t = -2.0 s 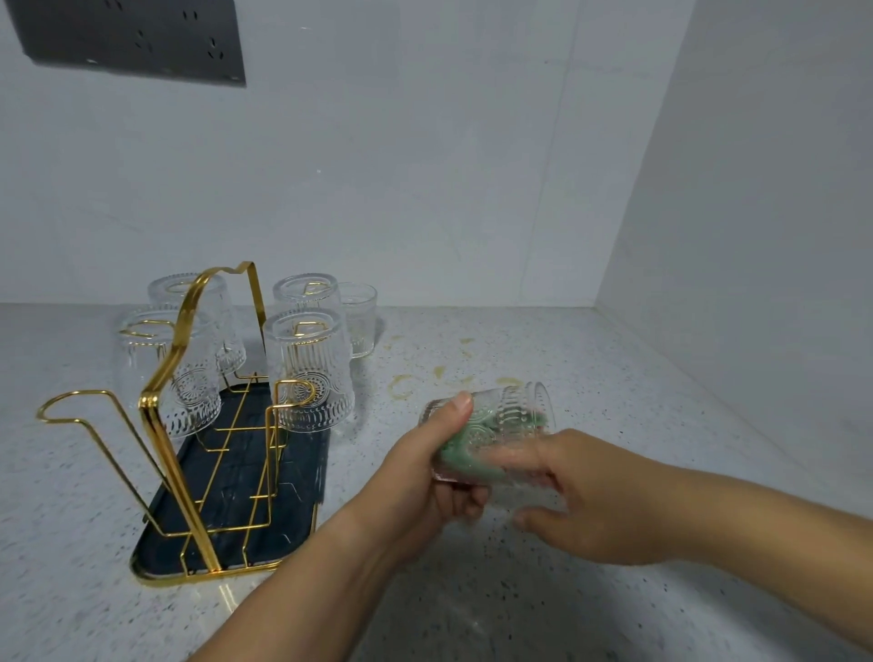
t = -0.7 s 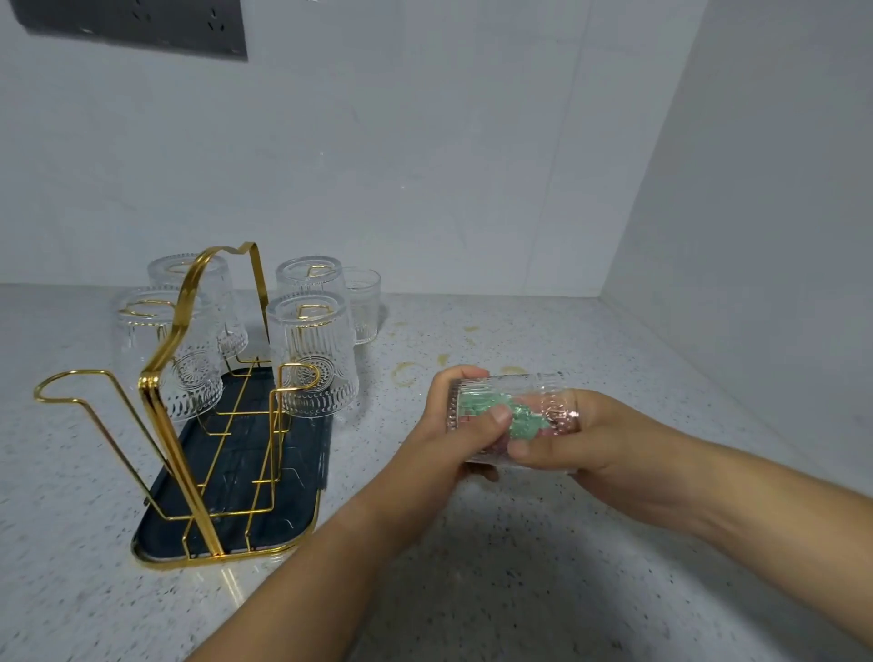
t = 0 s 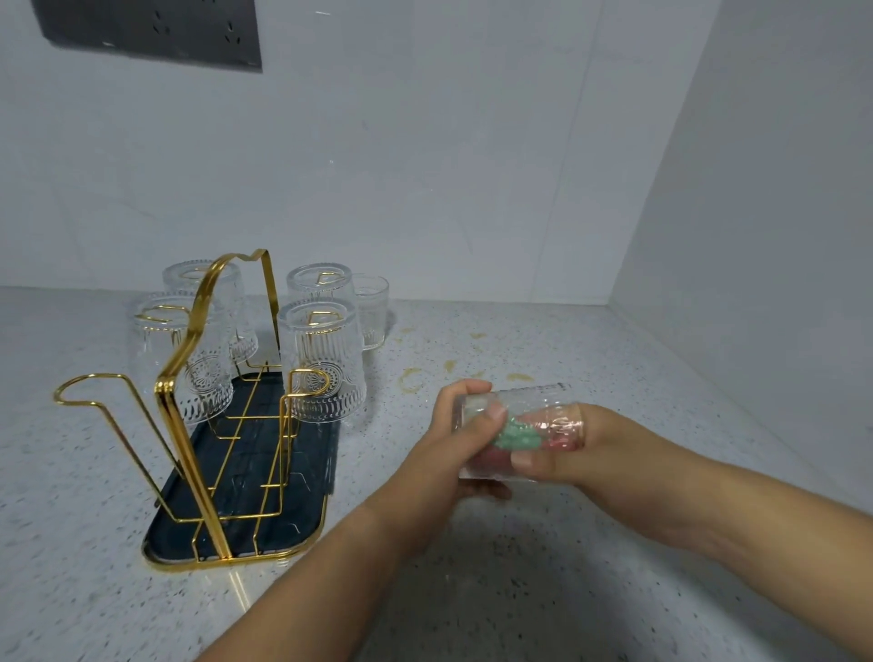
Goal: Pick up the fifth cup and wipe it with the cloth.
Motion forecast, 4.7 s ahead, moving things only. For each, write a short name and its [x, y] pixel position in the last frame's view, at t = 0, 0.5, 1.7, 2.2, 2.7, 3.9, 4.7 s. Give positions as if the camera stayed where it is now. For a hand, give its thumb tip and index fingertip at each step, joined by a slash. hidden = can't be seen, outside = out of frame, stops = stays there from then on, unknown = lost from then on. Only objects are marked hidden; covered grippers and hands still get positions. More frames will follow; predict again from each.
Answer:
clear patterned glass cup: [518, 431] [510, 452] [465, 405] [466, 408] [473, 408] [477, 427] [492, 427]
green and pink cloth: [518, 440] [492, 452] [528, 414] [507, 428] [499, 394] [484, 439] [505, 423]
left hand: [507, 409]/[508, 398] [486, 385]/[552, 448] [441, 369]/[463, 377] [461, 363]/[466, 385] [469, 386]/[464, 385] [463, 387]/[504, 444] [477, 379]/[527, 441]
right hand: [503, 472]/[477, 451] [497, 513]/[466, 498] [557, 391]/[518, 403] [511, 406]/[493, 395] [511, 349]/[494, 394] [499, 396]/[509, 444] [524, 375]/[533, 434]

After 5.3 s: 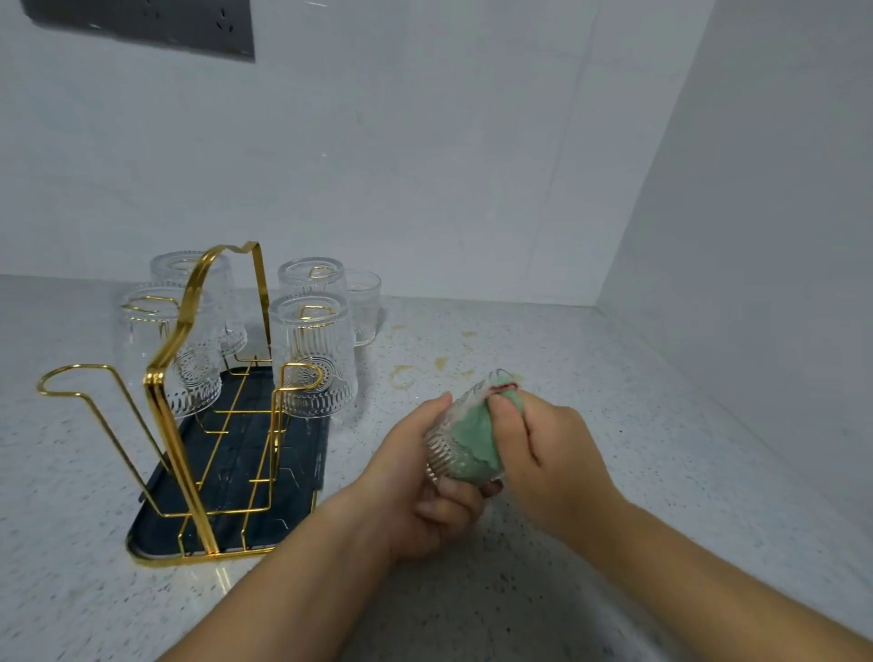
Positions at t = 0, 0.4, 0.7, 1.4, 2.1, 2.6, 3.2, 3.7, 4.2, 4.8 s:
clear patterned glass cup: [473, 429] [492, 431] [483, 411] [460, 407] [440, 381] [437, 374] [439, 394] [432, 381] [475, 389] [417, 433]
green and pink cloth: [480, 431] [518, 390] [510, 391] [503, 418] [498, 434] [482, 441] [487, 444] [472, 450] [492, 483] [510, 462]
left hand: [460, 391]/[500, 453] [522, 410]/[487, 426] [462, 368]/[526, 414] [516, 423]/[493, 389] [485, 387]/[435, 345] [490, 395]/[437, 345] [478, 382]/[452, 364] [480, 398]/[433, 368] [536, 434]/[459, 366] [464, 450]/[416, 396]
right hand: [492, 391]/[505, 443] [526, 343]/[518, 418] [533, 334]/[526, 394] [514, 395]/[485, 363] [515, 393]/[451, 376] [489, 402]/[425, 391] [469, 367]/[458, 365] [509, 392]/[443, 399] [527, 412]/[460, 424] [507, 447]/[495, 469]

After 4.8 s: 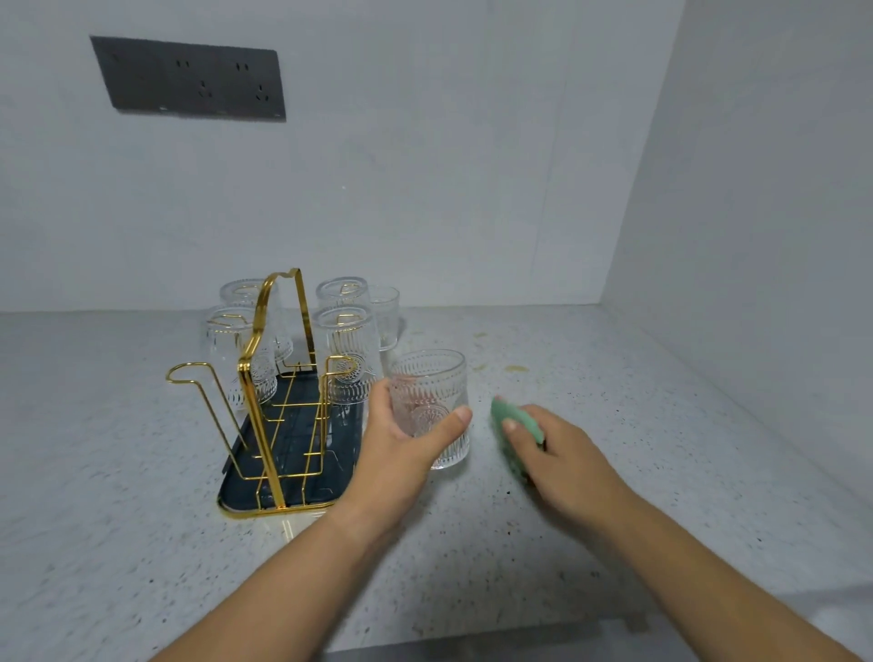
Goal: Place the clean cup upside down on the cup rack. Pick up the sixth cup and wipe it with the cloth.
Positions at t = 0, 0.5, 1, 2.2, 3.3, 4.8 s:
clear patterned glass cup: [431, 407] [445, 387] [456, 324] [165, 330] [207, 413] [199, 413]
green and pink cloth: [513, 434] [518, 472] stops
left hand: [468, 417]/[429, 379] [473, 407]/[446, 359] [469, 315]/[395, 237] [147, 365]/[152, 302] [214, 453]/[198, 385] [428, 300]/[375, 321]
right hand: [503, 414]/[497, 436] [470, 366]/[451, 354] [472, 296]/[433, 307] [105, 272]/[158, 248] [157, 377]/[180, 317] [432, 306]/[430, 298]

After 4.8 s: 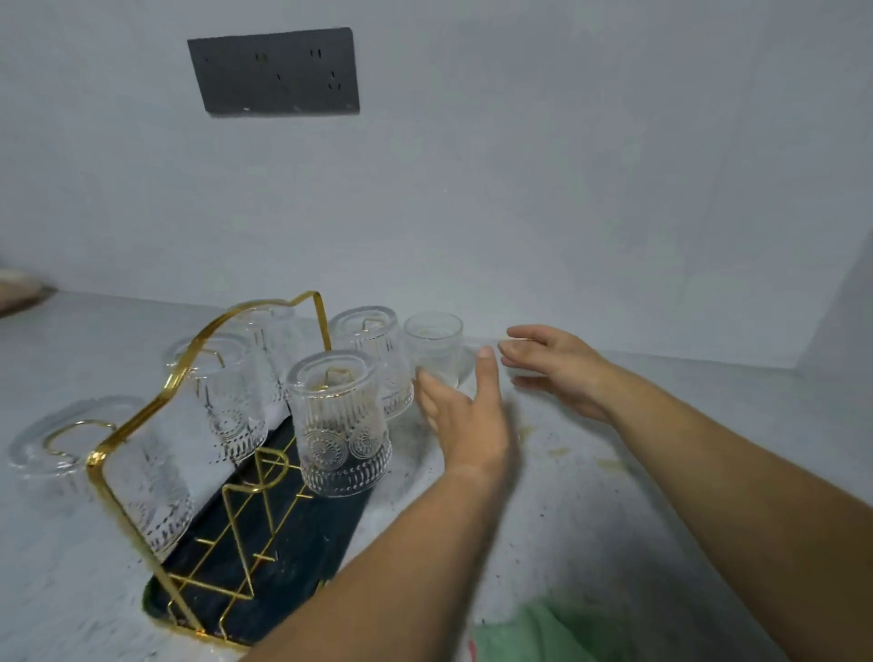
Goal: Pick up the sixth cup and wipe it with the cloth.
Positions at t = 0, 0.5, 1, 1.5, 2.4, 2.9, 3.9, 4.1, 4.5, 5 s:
clear patterned glass cup: [435, 349] [444, 343] [524, 363] [558, 539] [446, 540] [452, 580] [430, 588] [430, 592] [443, 592] [419, 583]
green and pink cloth: [543, 637] [543, 637] [543, 637] [543, 637] outside [646, 585] [556, 547] [529, 467] [563, 493] [525, 613]
left hand: [485, 347]/[420, 361] [452, 323]/[413, 342] [502, 336]/[515, 338] [560, 568]/[519, 479] [485, 571]/[462, 480] [497, 594]/[491, 511] [457, 558]/[485, 510] [454, 538]/[512, 506] [478, 562]/[506, 511] [430, 517]/[485, 507]
right hand: [499, 351]/[503, 336] [463, 361]/[461, 338] [532, 365]/[536, 344] [593, 518]/[594, 479] outside/[515, 632] [661, 545]/[647, 526] [505, 518]/[497, 455] [506, 522]/[526, 422] [540, 514]/[510, 448] [517, 569]/[451, 516]

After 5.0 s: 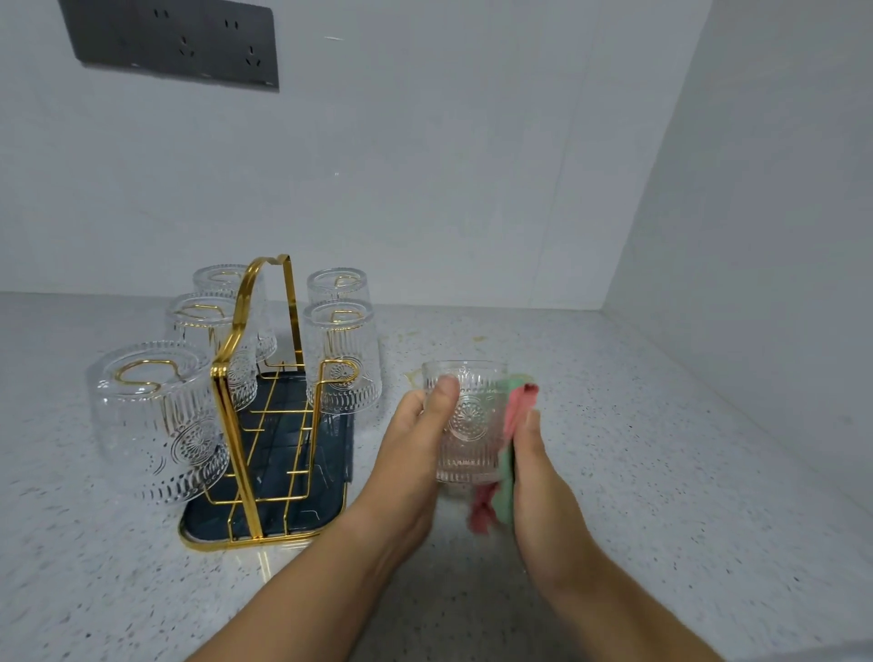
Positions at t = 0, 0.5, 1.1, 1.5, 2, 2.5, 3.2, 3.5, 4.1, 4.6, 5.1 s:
clear patterned glass cup: [465, 422] [471, 437] [461, 422] [455, 425] [465, 421] [463, 410] [486, 410] [472, 409] [497, 447] [492, 446] [505, 467]
green and pink cloth: [507, 448] [514, 459] [493, 466] [495, 454] [501, 426] [509, 415] [515, 466] [559, 408] [509, 449] [496, 446] [508, 467]
left hand: [470, 377]/[465, 398] [494, 413]/[467, 398] [465, 379]/[468, 397] [498, 423]/[448, 399] [471, 387]/[458, 392] [486, 389]/[465, 387] [511, 437]/[483, 406] [503, 429]/[478, 391] [516, 461]/[493, 422] [516, 466]/[482, 420] [493, 408]/[541, 452]
right hand: [522, 395]/[453, 401] [524, 413]/[461, 403] [512, 417]/[450, 412] [501, 410]/[466, 388] [523, 391]/[449, 392] [531, 370]/[474, 364] [547, 401]/[469, 398] [587, 362]/[539, 365] [526, 504]/[472, 477] [525, 521]/[462, 481] [503, 522]/[465, 511]

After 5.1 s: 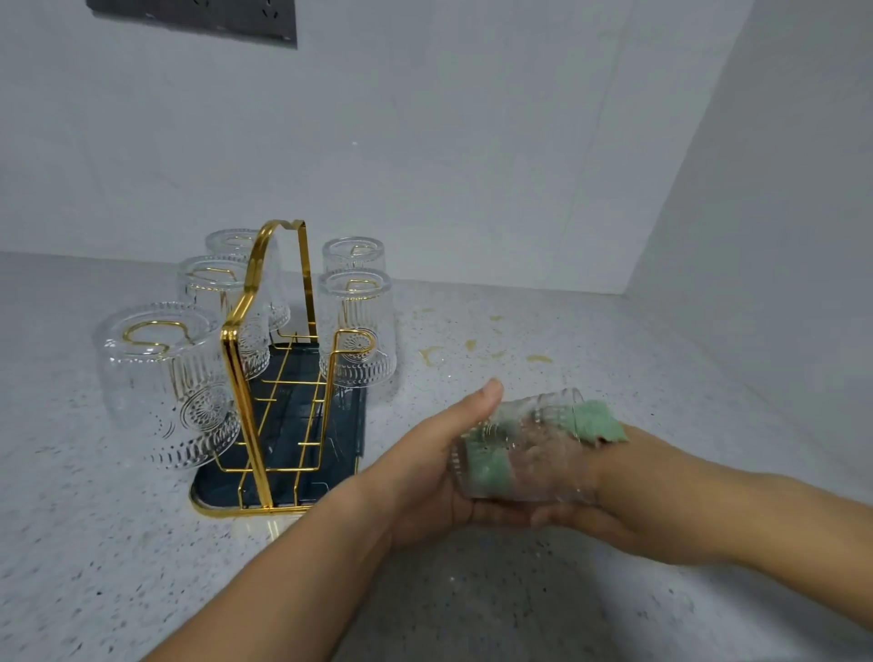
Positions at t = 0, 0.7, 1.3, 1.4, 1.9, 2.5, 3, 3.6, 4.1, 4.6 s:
clear patterned glass cup: [525, 449] [521, 436] [513, 425] [527, 415] [519, 423] [522, 454] [514, 452] [480, 408] [477, 409] [470, 400]
green and pink cloth: [525, 449] [514, 440] [513, 433] [528, 417] [513, 425] [514, 450] [511, 454] [542, 415] [531, 415] [499, 396]
left hand: [516, 388]/[563, 435] [515, 380]/[526, 430] [498, 372]/[539, 414] [521, 411]/[513, 396] [493, 368]/[548, 447] [505, 389]/[533, 461] [515, 398]/[524, 440] [457, 358]/[492, 385] [461, 361]/[508, 392] [453, 353]/[473, 392]
right hand: [521, 506]/[481, 492] [545, 503]/[469, 486] [512, 450]/[508, 486] [526, 416]/[499, 464] [515, 472]/[497, 486] [522, 514]/[484, 501] [509, 537]/[480, 514] [606, 484]/[497, 406] [526, 417]/[514, 416] [517, 352]/[503, 404]

